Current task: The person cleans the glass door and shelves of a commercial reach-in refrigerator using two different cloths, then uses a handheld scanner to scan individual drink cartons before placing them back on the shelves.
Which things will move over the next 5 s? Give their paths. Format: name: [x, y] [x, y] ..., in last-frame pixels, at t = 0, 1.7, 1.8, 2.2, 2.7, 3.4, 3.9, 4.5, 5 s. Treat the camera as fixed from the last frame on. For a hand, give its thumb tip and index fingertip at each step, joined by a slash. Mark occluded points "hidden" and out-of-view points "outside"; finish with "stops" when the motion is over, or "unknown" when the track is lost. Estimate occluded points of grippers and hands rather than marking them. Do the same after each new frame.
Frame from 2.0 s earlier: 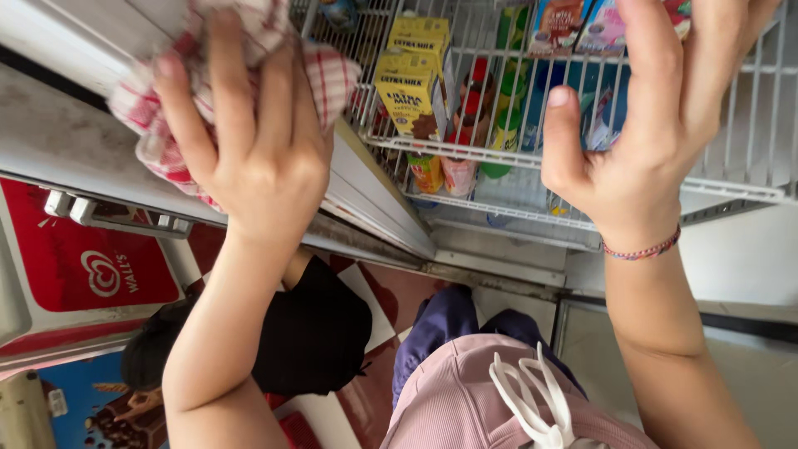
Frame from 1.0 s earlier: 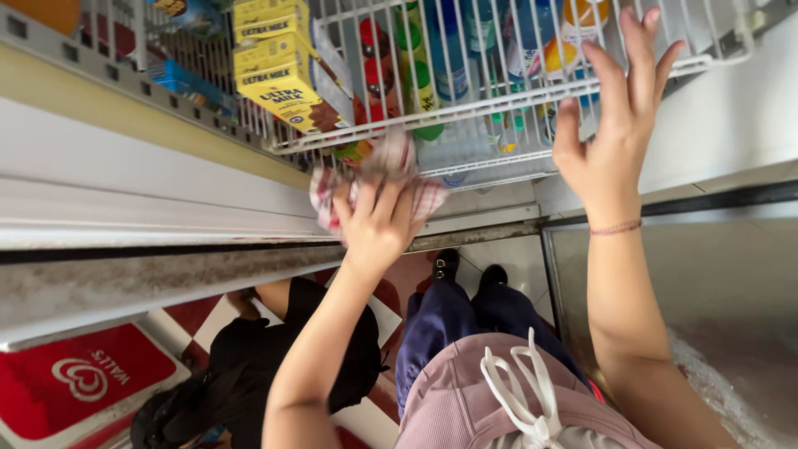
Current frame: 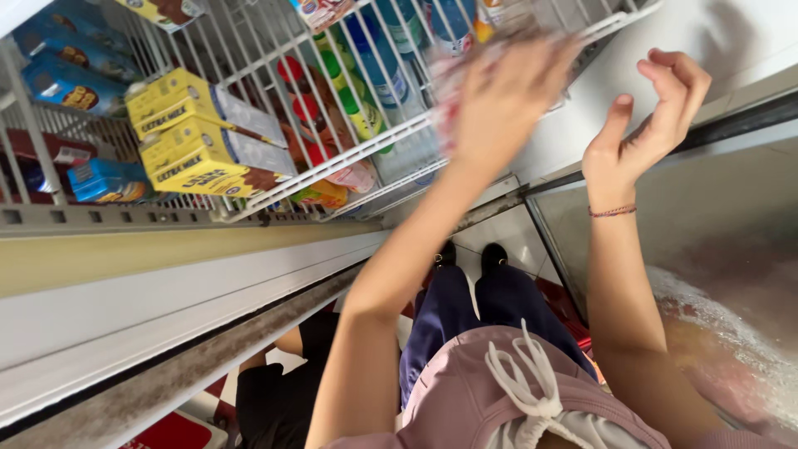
red and white checkered cloth: [486, 75] hidden outside [715, 57] [644, 11] [511, 73] [488, 88] [512, 110] [683, 244]
right hand: [627, 94]/[644, 70] outside outside [709, 174]/[736, 162] [621, 144]/[633, 126] [557, 143]/[559, 123] [533, 165]/[531, 149] [527, 182]/[529, 165] [634, 226]/[611, 215]

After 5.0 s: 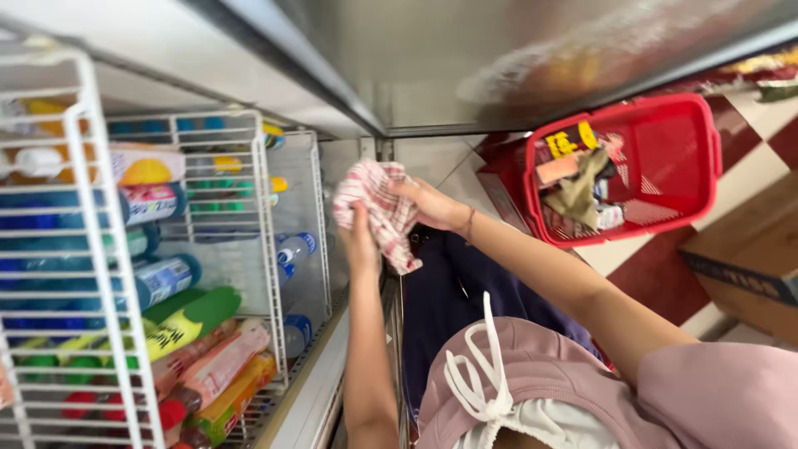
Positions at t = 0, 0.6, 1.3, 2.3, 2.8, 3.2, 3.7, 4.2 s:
red and white checkered cloth: [378, 210] [618, 183] [635, 183] outside stops
olive green cloth: [579, 190] [630, 148] [656, 165] [599, 130] [578, 112] outside outside hidden
left hand: [357, 203]/[357, 191] [562, 198]/[559, 183] [599, 188]/[584, 166] [576, 162]/[568, 143] [599, 127]/[594, 101] outside outside unknown
right hand: [393, 180]/[377, 190] [608, 160]/[616, 150] [658, 172]/[662, 168] [661, 151]/[622, 118] [595, 171]/[640, 73] outside unknown

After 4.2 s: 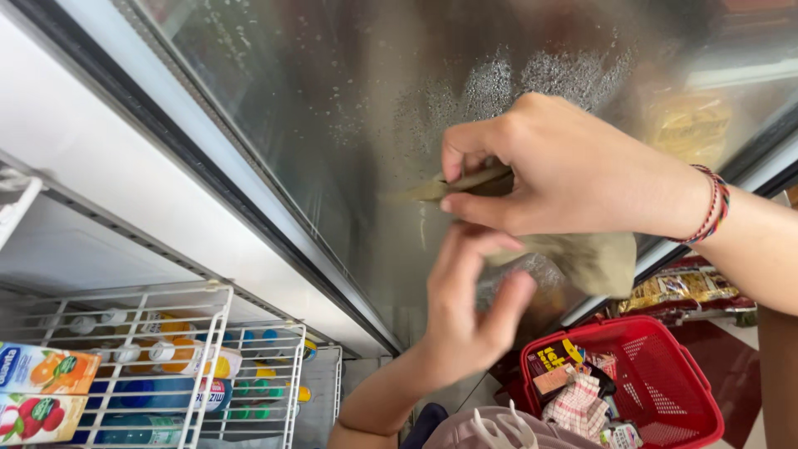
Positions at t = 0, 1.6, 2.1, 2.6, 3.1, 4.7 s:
olive green cloth: [549, 237] outside outside outside outside hidden
left hand: [540, 295]/[529, 259] outside outside outside [490, 19]/outside unknown
right hand: [466, 201]/[464, 183] outside outside outside [516, 10]/outside unknown

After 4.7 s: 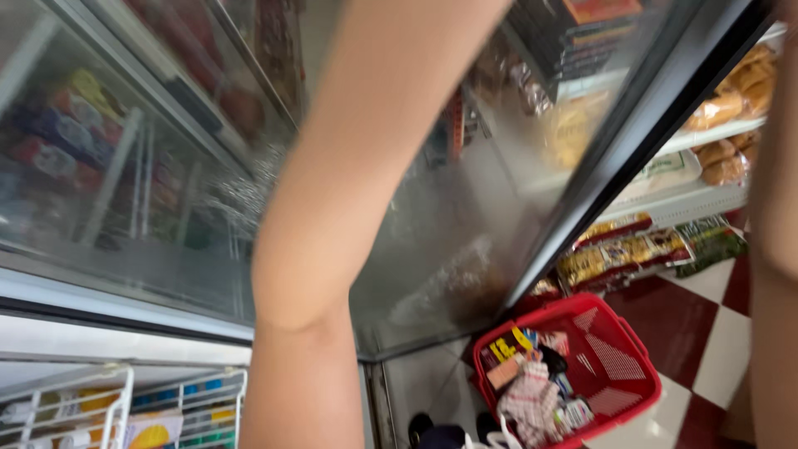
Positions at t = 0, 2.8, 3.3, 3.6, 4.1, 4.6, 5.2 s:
olive green cloth: hidden [289, 257] [363, 312] [330, 274] [452, 302] [456, 282] [472, 305]

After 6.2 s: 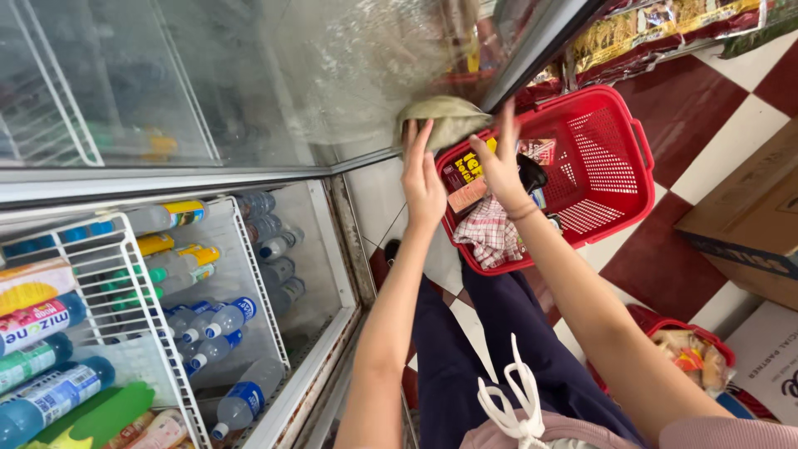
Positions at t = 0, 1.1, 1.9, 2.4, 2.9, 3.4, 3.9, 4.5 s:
red and white checkered cloth: [490, 232] [530, 214] hidden hidden hidden hidden hidden hidden
olive green cloth: [443, 122] [472, 153] [483, 327] stops
left hand: [429, 150]/[426, 122] [445, 159]/[431, 137] [391, 203]/[345, 169] [433, 14]/outside outside unknown
right hand: [474, 135]/[521, 94] [521, 208]/[515, 197] [523, 153]/[597, 101] outside outside unknown

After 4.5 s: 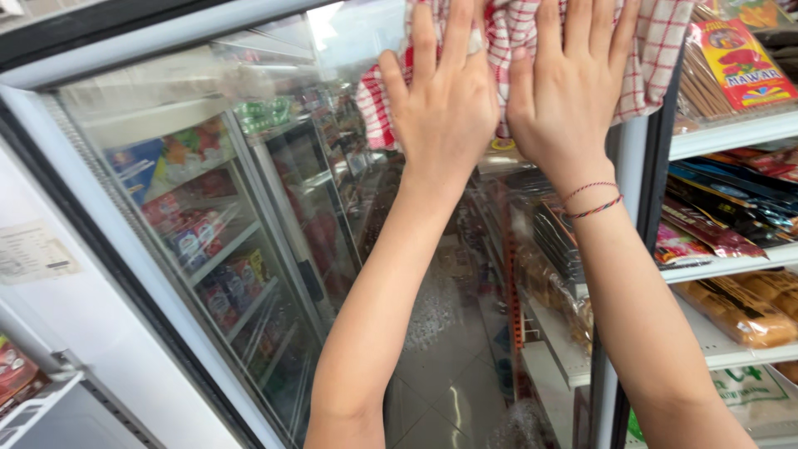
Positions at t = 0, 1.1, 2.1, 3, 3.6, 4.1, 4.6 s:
red and white checkered cloth: [514, 62] [325, 219] [208, 359] outside outside outside outside
left hand: [468, 48]/[460, 7] [293, 250]/[277, 231] [168, 368]/[159, 359] outside outside outside outside
right hand: [512, 53]/outside [302, 252]/[324, 195] unknown

